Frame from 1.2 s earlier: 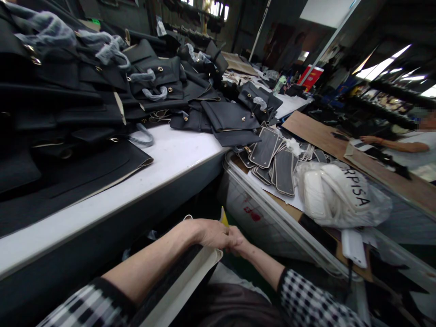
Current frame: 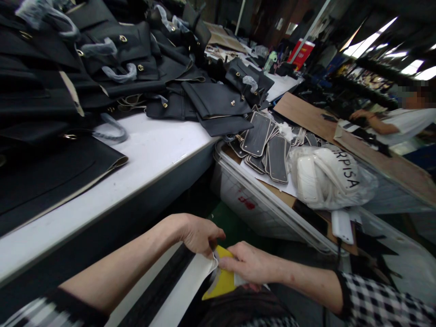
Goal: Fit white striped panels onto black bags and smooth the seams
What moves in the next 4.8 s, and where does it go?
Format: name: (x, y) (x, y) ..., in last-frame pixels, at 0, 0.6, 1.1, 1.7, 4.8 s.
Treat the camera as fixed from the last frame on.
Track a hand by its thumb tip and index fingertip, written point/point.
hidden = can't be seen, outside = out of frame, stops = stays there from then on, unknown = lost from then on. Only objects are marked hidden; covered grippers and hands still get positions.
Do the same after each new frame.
black bag with white striped panel: (167, 286) (169, 278) (168, 278) (159, 292) (165, 285)
yellow notched scraper tool: (223, 280) (215, 278) (213, 280) (203, 282) hidden
left hand: (209, 264)/(226, 240) (206, 259)/(224, 239) (207, 261)/(226, 241) (214, 252)/(205, 247) (172, 235)/(186, 231)
right hand: (220, 261)/(231, 274) (214, 260)/(219, 279) (210, 258)/(215, 285) (206, 261)/(204, 300) unknown

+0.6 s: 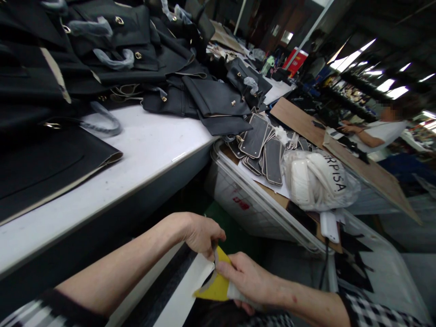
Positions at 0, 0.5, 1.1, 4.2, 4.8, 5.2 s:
black bag with white striped panel: (170, 286) (169, 286) (161, 303) (169, 295) (170, 292) (175, 285)
yellow notched scraper tool: (218, 283) (216, 285) (206, 287) hidden (200, 222) (190, 215)
left hand: (211, 264)/(226, 242) (211, 266)/(228, 244) (219, 257)/(208, 251) (177, 241)/(189, 235) (178, 240)/(182, 231) (178, 239)/(162, 210)
right hand: (217, 264)/(222, 284) (213, 262)/(217, 290) (208, 265)/(208, 308) unknown

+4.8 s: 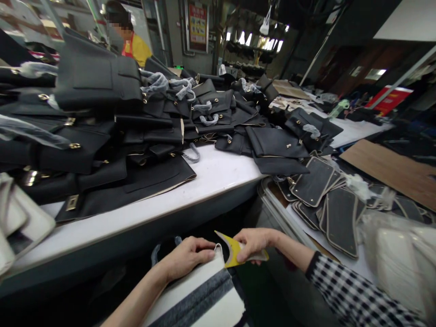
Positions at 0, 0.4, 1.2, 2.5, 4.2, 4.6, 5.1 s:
yellow notched scraper tool: (236, 251) (229, 240) (227, 244) (226, 262) (140, 298) outside outside
left hand: (217, 254)/(220, 250) (217, 254)/(209, 225) (217, 250)/(213, 257) (217, 253)/(209, 266) unknown
right hand: (238, 256)/(239, 255) (214, 229)/(227, 232) (208, 234)/(221, 233) (208, 241)/(220, 246) (110, 289)/(142, 279) outside/(85, 308) outside/(63, 326)

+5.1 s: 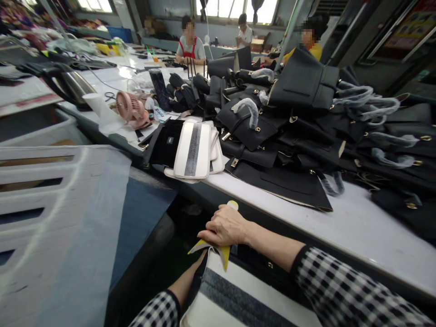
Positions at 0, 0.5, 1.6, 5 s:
black bag with white striped panel: hidden hidden (245, 312) outside
yellow notched scraper tool: (219, 248) (222, 249) (229, 268) outside
right hand: (199, 236)/(215, 234) (199, 239)/(213, 236) (207, 248)/(224, 253) (181, 323)/outside

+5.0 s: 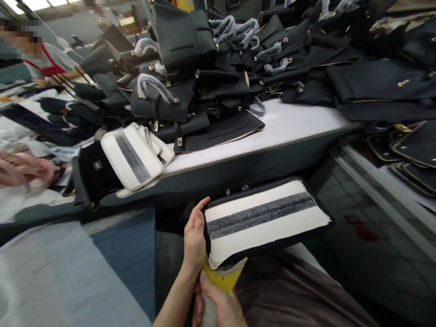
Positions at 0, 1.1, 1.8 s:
yellow notched scraper tool: (222, 280) (225, 275) (227, 266)
right hand: (205, 267)/(198, 310) (208, 267)/(200, 295) (211, 265)/(210, 297)

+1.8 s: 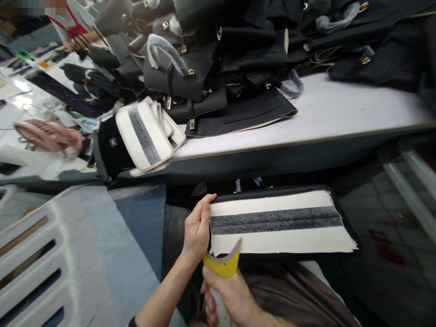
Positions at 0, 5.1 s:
black bag with white striped panel: (276, 221) (277, 187)
yellow notched scraper tool: (222, 268) (338, 110)

